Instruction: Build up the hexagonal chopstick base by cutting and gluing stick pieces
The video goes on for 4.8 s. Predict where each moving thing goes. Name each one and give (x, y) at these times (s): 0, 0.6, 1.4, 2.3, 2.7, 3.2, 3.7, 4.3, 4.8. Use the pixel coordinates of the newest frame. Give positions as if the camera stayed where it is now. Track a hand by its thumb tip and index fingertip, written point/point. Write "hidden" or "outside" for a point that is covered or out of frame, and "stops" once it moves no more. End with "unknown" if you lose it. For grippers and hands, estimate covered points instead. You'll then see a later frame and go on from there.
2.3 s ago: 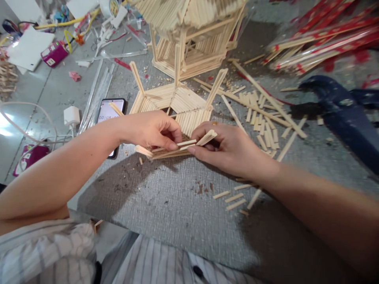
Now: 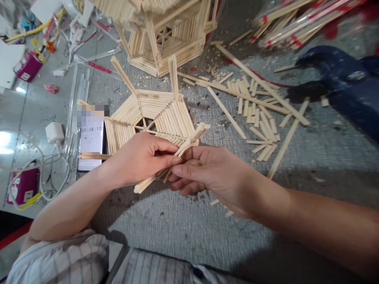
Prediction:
hexagonal chopstick base with upright posts: (145, 128) (144, 138) (141, 143) (146, 137) (146, 136) stops
short wooden stick piece: (184, 146) (189, 147) (181, 159) (184, 163) (181, 166) (179, 169) stops
short wooden stick piece: (189, 148) (192, 151) (184, 172) (190, 176) (185, 174) (182, 174) stops
left hand: (177, 160)/(169, 172) (181, 159)/(180, 170) (176, 163)/(185, 170) (170, 174)/(184, 177) (169, 176)/(177, 182) (166, 179)/(180, 185) (165, 180)/(176, 187) (164, 182)/(171, 189) (161, 178)/(167, 184)
right hand: (170, 169)/(174, 169) (178, 177)/(180, 183) (167, 181)/(169, 183) (173, 179)/(173, 191) (172, 181)/(171, 194) (169, 179)/(167, 190) (169, 179)/(161, 183) (167, 180)/(160, 185) (167, 178)/(163, 187)

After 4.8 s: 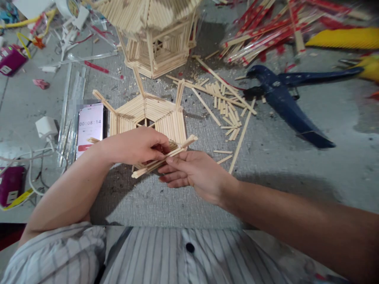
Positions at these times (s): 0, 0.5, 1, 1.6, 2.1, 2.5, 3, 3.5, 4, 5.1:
short wooden stick piece: (175, 151) (174, 151) (173, 151) (174, 150) (169, 153) stops

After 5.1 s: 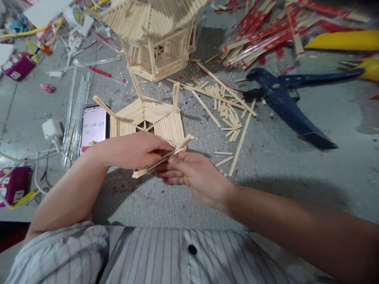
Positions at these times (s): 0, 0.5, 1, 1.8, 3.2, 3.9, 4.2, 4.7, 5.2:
short wooden stick piece: (173, 156) (174, 156) (173, 156) (175, 157) (168, 159) (166, 159) stops
left hand: (160, 158)/(161, 167) (161, 159)/(163, 168) (161, 159)/(170, 164) (164, 159)/(175, 168) (161, 162)/(169, 163) (157, 163)/(167, 164) (157, 162)/(169, 165) (156, 162)/(173, 163) (156, 162)/(176, 162)

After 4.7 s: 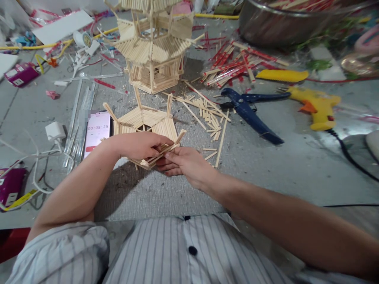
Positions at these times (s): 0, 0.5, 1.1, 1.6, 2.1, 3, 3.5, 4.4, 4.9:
hexagonal chopstick base with upright posts: (143, 130) (144, 130) (143, 130) (146, 137) (147, 140) stops
short wooden stick piece: (166, 150) (166, 150) (166, 150) (165, 121) (208, 142) (204, 146) (208, 148) (211, 154) (210, 161)
short wooden stick piece: (165, 154) (165, 154) (165, 153) (170, 155) (213, 152) (213, 147) (211, 146) (211, 157) (210, 164)
left hand: (158, 156)/(172, 158) (158, 156)/(174, 157) (155, 156)/(174, 157) (157, 136)/(165, 131) (207, 159)/(213, 146) (200, 163)/(201, 142) (195, 160)/(201, 154) (198, 162)/(196, 161) (198, 170)/(194, 173)
right hand: (163, 154)/(160, 161) (164, 155)/(159, 157) (162, 153)/(158, 157) (171, 154)/(171, 160) (215, 150)/(214, 156) (211, 146)/(210, 144) (213, 150)/(210, 145) (235, 118)/(234, 122) (233, 155)/(227, 153)

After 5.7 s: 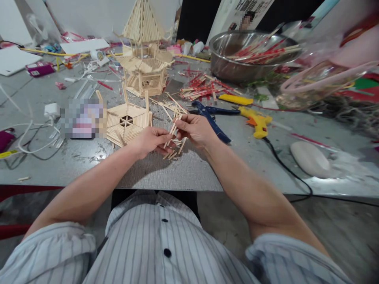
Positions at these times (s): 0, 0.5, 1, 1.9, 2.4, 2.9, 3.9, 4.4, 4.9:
hexagonal chopstick base with upright posts: (126, 121) (126, 121) (126, 121) (137, 118) (156, 121) stops
short wooden stick piece: (174, 128) (171, 129) (160, 136) (152, 124) (148, 129) (146, 135) (147, 135) (147, 134) (144, 133)
short wooden stick piece: (168, 142) (164, 142) (141, 140) (125, 130) (143, 134) (148, 140) stops
left hand: (173, 137)/(174, 141) (169, 139)/(166, 144) (147, 142)/(145, 143) (121, 134)/(120, 129) (130, 131)/(129, 125) (133, 133)/(131, 131) (134, 134)/(133, 132) (134, 134)/(133, 129) (128, 128)/(125, 125)
right hand: (172, 123)/(175, 124) (171, 126)/(173, 123) (166, 135)/(168, 134) (153, 121)/(156, 120) (161, 131)/(162, 131) (159, 136)/(159, 138) (161, 138)/(164, 142) (160, 137)/(164, 141) (154, 137)/(161, 141)

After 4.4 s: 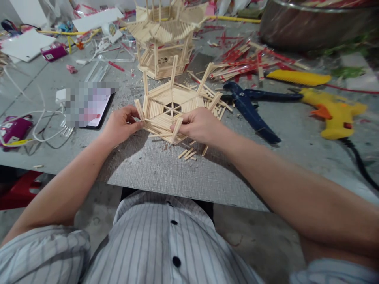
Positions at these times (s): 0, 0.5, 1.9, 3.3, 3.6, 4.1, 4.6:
left hand: (144, 124)/(142, 119) (136, 118)/(133, 114) (138, 124)/(137, 123) (146, 120)/(148, 125) (148, 120)/(151, 123) (148, 120)/(148, 123) (147, 118)/(145, 123)
right hand: (174, 130)/(179, 135) (167, 129)/(176, 135) (169, 131)/(171, 138) (162, 129)/(171, 140) (162, 130)/(170, 140) (162, 130)/(169, 141) (164, 131)/(171, 145)

